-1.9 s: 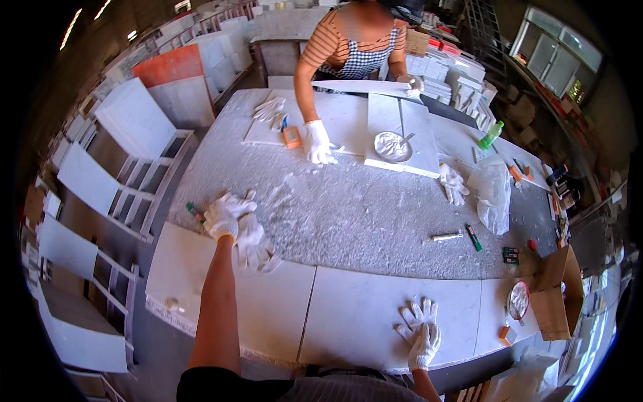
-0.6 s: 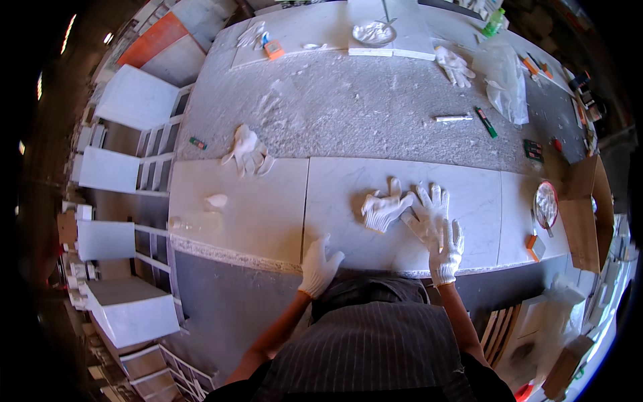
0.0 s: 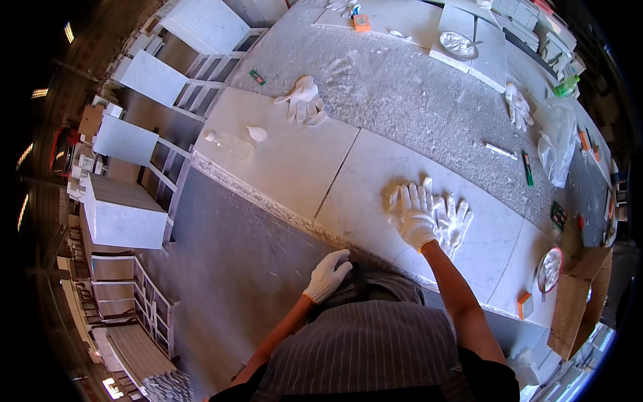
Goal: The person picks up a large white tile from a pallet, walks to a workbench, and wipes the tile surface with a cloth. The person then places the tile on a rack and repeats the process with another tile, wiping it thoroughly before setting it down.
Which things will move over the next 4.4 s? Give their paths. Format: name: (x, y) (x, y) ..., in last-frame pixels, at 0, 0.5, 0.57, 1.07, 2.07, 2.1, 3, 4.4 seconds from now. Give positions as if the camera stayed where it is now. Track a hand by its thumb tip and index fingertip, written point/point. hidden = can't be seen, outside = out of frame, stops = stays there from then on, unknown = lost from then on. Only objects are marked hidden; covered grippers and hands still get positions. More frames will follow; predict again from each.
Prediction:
white work glove with yellow cuff: (402, 201) (413, 197) (408, 201) (394, 218) (380, 230) (381, 232) (427, 203) (424, 189)
left hand: (349, 264)/(346, 254) (382, 229)/(373, 204) (393, 225)/(381, 195) (380, 199)/(373, 212) (376, 197)/(372, 182) (379, 200)/(375, 180) (350, 184)/(355, 183) (243, 264)/(248, 263)
right hand: (395, 217)/(407, 188) (419, 212)/(426, 193) (424, 218)/(431, 200) (407, 231)/(424, 213) (394, 231)/(393, 232) (395, 231)/(393, 232) (428, 220)/(435, 198) (413, 219)/(418, 212)

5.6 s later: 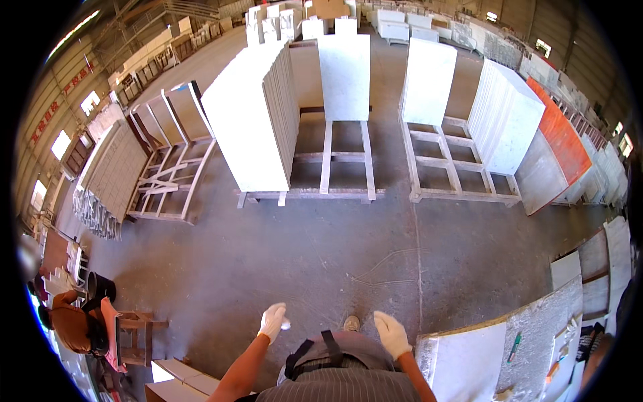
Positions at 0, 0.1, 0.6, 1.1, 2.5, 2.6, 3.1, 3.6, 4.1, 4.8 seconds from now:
left hand: (283, 313)/(283, 310) (287, 304)/(289, 301) (262, 297)/(260, 299) (310, 179)/(311, 185) (320, 132)/(319, 138) (321, 126)/(320, 131) (325, 69)/(320, 72) (324, 40)/(316, 43) stops
right hand: (377, 321)/(376, 314) (382, 300)/(380, 294) (358, 236)/(357, 234) (383, 197)/(382, 206) (412, 183)/(413, 189) (409, 170)/(409, 176) (375, 60)/(383, 62) (372, 40)/(378, 45) stops

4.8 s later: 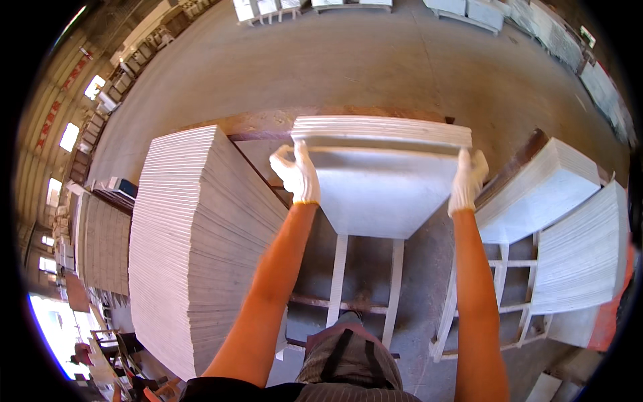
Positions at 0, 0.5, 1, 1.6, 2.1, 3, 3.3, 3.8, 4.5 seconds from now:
large white marble tile: (377, 190) (374, 223) (375, 238) (368, 236) (363, 252) (396, 276) (441, 313) (448, 376) outside
left hand: (303, 141)/(292, 148) (281, 207)/(291, 203) (302, 213)/(318, 219) (300, 206)/(314, 213) (298, 209)/(311, 217) (325, 269)/(330, 264) (372, 331)/(382, 324) (385, 401)/(387, 393) outside
right hand: (470, 152)/(475, 156) (480, 221)/(466, 216) (485, 236)/(472, 223) (441, 230)/(439, 224) (435, 233)/(427, 231) (468, 311)/(467, 304) (494, 376)/(493, 373) outside outside

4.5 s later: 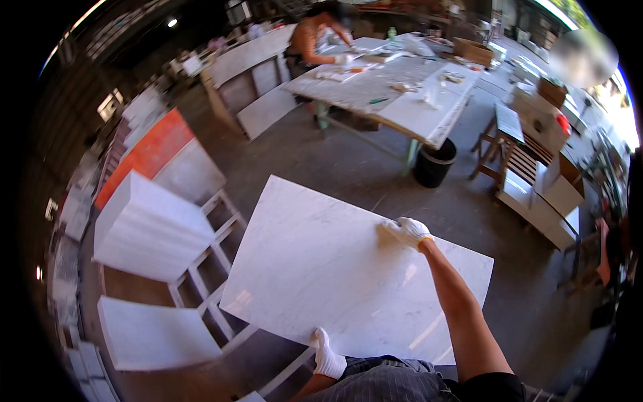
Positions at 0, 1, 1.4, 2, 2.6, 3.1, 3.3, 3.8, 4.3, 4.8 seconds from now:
large white marble tile: (347, 276) (434, 227) (464, 204) (500, 182) (500, 145) (480, 124) (473, 117) (452, 113) (444, 108) (442, 113)
left hand: (318, 330)/(333, 323) (415, 256)/(419, 265) (446, 216)/(452, 228) (490, 180)/(492, 193) (496, 138)/(501, 147) (483, 121)/(488, 129) (477, 118)/(480, 126) (459, 110)/(462, 118) (456, 103)/(461, 111) (459, 103)/(461, 107)
right hand: (389, 223)/(403, 228) (506, 195)/(508, 212) (525, 180)/(525, 198) (546, 156)/(547, 173) (536, 120)/(539, 133) (507, 92)/(510, 101) (496, 84)/(499, 94) (469, 75)/(472, 83) (450, 68)/(453, 74) (436, 73)/(436, 77)

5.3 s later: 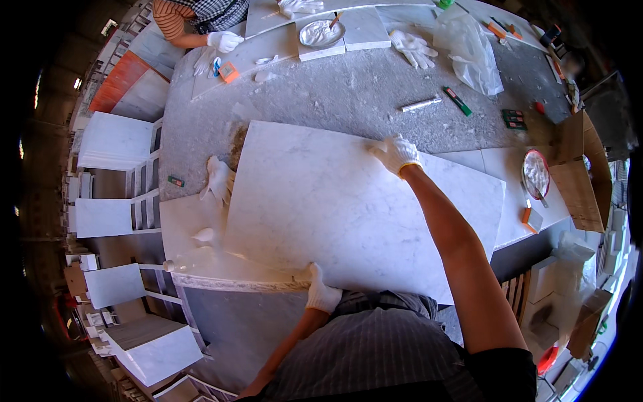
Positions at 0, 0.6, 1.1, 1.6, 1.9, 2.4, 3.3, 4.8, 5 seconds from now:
large white marble tile: (357, 209) (362, 217) (370, 218) (359, 212) stops
crumpled white glove rag: (219, 180) (219, 180) (219, 180) (219, 180) (219, 180) (220, 179) (267, 195) (241, 238) (260, 259)
left hand: (312, 263)/(330, 258) (312, 262)/(327, 263) (330, 270)/(330, 269) (316, 242)/(308, 232) (285, 225)/(274, 214) (221, 178)/(217, 177) (304, 199)/(299, 185) (275, 234)/(267, 222) (289, 255)/(281, 243)
right hand: (372, 150)/(388, 144) (372, 209)/(375, 186) (476, 192)/(488, 181) (407, 246)/(407, 225) (468, 218)/(476, 202) (430, 231)/(442, 214) (424, 228)/(433, 214) stops

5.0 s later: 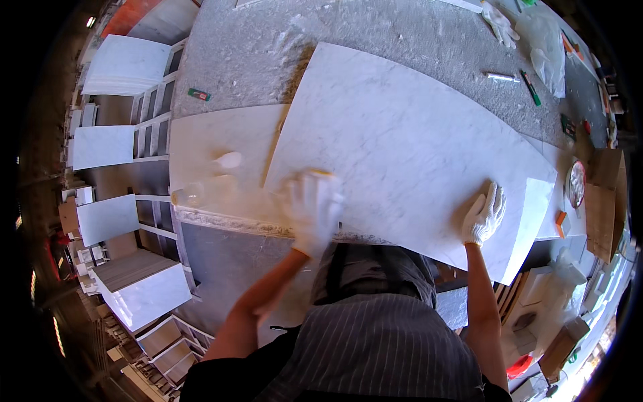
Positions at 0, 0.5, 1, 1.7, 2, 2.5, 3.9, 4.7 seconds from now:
crumpled white glove rag: (309, 199) (310, 161) (403, 154) (414, 121) (517, 159) (461, 189) (400, 205) (503, 285)
left hand: (341, 199)/(335, 183) (338, 161)/(323, 144) (327, 126)/(318, 109) (344, 132)/(335, 114) (340, 133)/(331, 115) (336, 129)/(328, 111) (344, 184)/(345, 163) (343, 183)/(342, 161)
right hand: (484, 196)/(494, 184) (475, 197)/(487, 186) (386, 167)/(393, 138) (391, 128)/(407, 105) (508, 149)/(518, 141) (444, 196)/(451, 178) (383, 211)/(402, 192) (510, 279)/(519, 278)

